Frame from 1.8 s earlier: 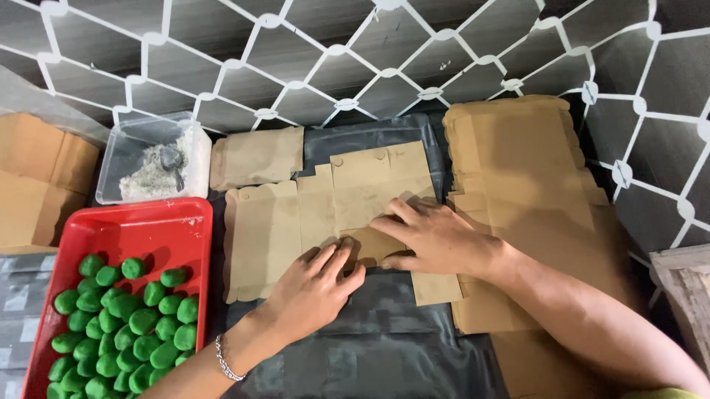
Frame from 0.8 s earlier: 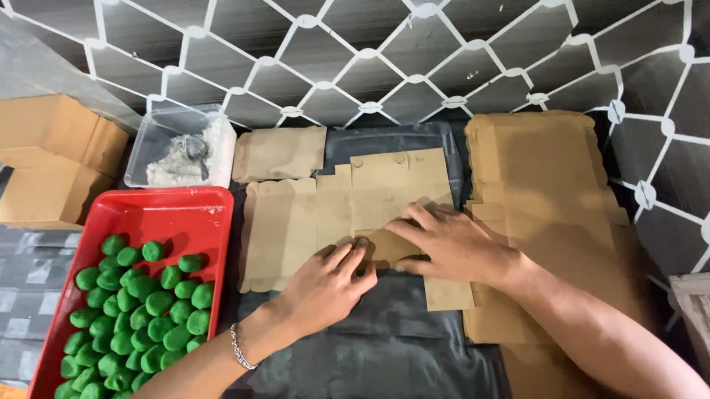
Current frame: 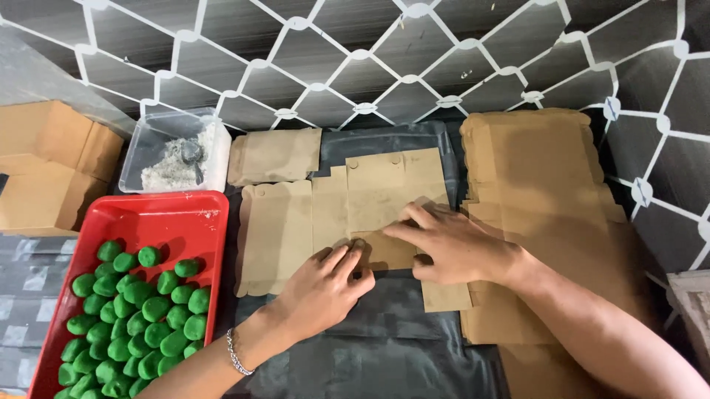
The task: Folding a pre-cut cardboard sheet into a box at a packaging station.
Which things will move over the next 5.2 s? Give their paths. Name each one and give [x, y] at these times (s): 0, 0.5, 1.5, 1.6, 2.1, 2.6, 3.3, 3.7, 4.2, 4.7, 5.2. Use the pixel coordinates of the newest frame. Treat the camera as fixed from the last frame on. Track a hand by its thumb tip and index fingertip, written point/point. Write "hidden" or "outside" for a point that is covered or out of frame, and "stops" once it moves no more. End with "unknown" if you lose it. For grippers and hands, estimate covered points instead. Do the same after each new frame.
left hand: [356, 278]/[364, 271] [355, 278]/[363, 273] [370, 289]/[380, 240] [373, 288]/[385, 236] [392, 252]/[410, 217] [406, 253]/[418, 197] [408, 255]/[411, 209] [408, 256]/[411, 208] [417, 253]/[412, 207] [412, 260]/[421, 212] [424, 267]/[430, 210]
right hand: [415, 264]/[385, 231] [410, 268]/[384, 225] [425, 332]/[402, 270] [424, 323]/[404, 269] [423, 263]/[426, 245] [429, 270]/[439, 255] [426, 272]/[426, 248] [425, 274]/[430, 246] [424, 263]/[425, 245] [424, 272]/[425, 249] [422, 270]/[425, 250]

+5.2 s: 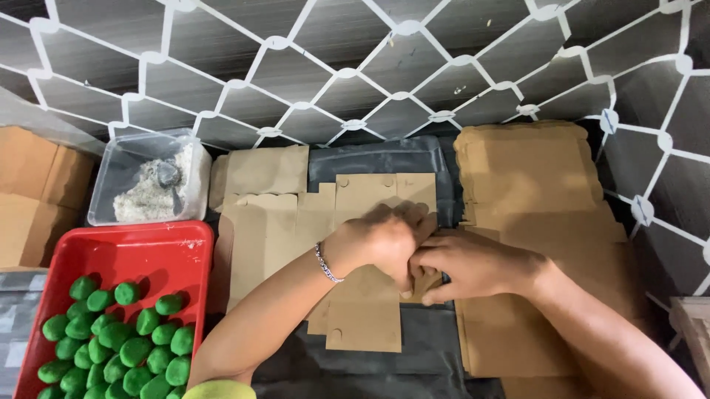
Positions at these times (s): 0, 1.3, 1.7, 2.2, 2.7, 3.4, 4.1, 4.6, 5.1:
left hand: [422, 298]/[425, 234] [402, 304]/[417, 241] [404, 300]/[418, 241] [416, 304]/[423, 240] [406, 299]/[422, 237] [403, 310]/[421, 241] [403, 293]/[416, 237] [405, 301]/[422, 236] [402, 302]/[418, 238]

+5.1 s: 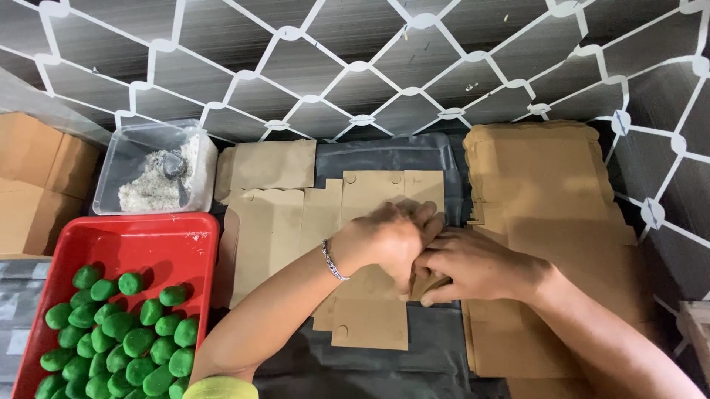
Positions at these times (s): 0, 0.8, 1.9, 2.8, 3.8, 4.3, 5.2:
left hand: [409, 299]/[425, 235] [414, 304]/[433, 232] [407, 299]/[429, 234] [406, 294]/[432, 230] [418, 290]/[416, 242] [400, 273]/[423, 233] [410, 215]/[456, 198]
right hand: [422, 304]/[440, 278] [417, 299]/[440, 279] [425, 308]/[450, 281] [424, 307]/[442, 281] [426, 300]/[436, 275] [411, 304]/[416, 261] [460, 278]/[431, 279]

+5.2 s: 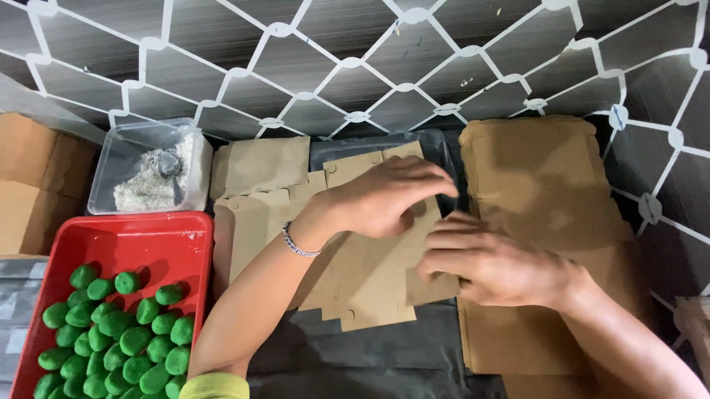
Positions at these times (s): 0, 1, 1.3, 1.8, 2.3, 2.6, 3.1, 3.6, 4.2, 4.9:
pre-cut tan cardboard box sheet: [331, 244] [368, 156] [396, 150] [417, 200] [425, 197] [422, 201] [430, 195] stops
left hand: [405, 211]/[451, 194] [232, 51]/[221, 80] [229, 70]/[172, 10] [318, 168]/[334, 147] [375, 214]/[399, 178] [378, 207]/[400, 179] [368, 216]/[385, 193] [356, 227]/[377, 189] [346, 211]/[379, 189] [358, 231]/[379, 187]
right hand: [455, 274]/[425, 275] [541, 260]/[476, 175] [572, 149]/[577, 95] [559, 134]/[574, 93] [366, 320]/[345, 278] [350, 301]/[348, 275] [373, 257]/[369, 251] [372, 245]/[390, 244] [379, 265]/[370, 254] [385, 265]/[358, 258]

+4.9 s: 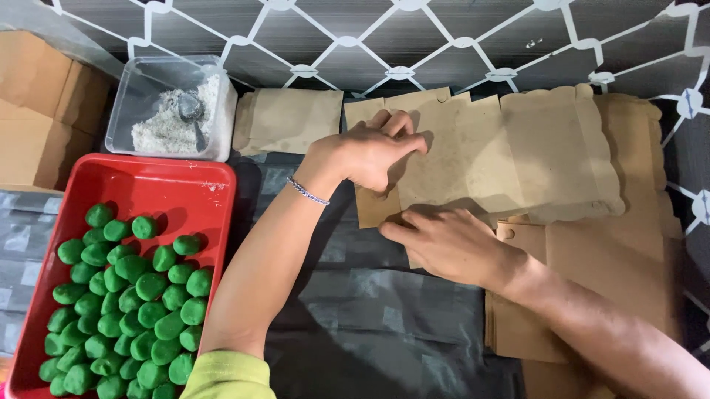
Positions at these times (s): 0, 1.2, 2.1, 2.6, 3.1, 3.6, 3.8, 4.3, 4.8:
right hand: [412, 237]/[384, 228] [408, 227]/[376, 228] [405, 230]/[386, 231] [405, 227]/[397, 228] [406, 222]/[399, 221] [406, 223]/[395, 226] [405, 223]/[388, 226] [409, 226]/[376, 230] [408, 224]/[381, 227]

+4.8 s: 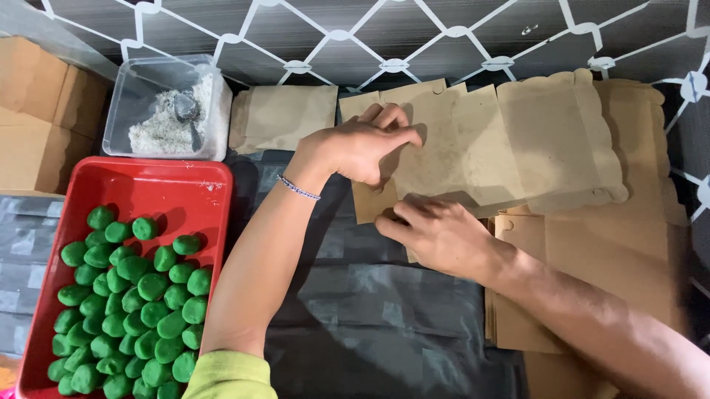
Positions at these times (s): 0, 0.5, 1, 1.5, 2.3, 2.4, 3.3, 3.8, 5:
pre-cut tan cardboard box sheet: [469, 156] [469, 156] [470, 156] [469, 156] [471, 156] [470, 157] [456, 175] [455, 187] [445, 179]
left hand: [378, 192]/[407, 151] [373, 191]/[407, 151] [372, 193]/[407, 152] [371, 189]/[405, 152] [371, 179]/[411, 148] [378, 185]/[413, 147] [368, 171]/[370, 173] [387, 199]/[381, 195] [369, 177]/[382, 179]
right hand: [406, 218]/[380, 222] [404, 217]/[384, 223] [410, 219]/[404, 220] [403, 218]/[389, 218] [443, 255]/[433, 215] [452, 271]/[437, 221] [420, 206]/[427, 207] [412, 213]/[416, 192] [418, 211]/[398, 218]

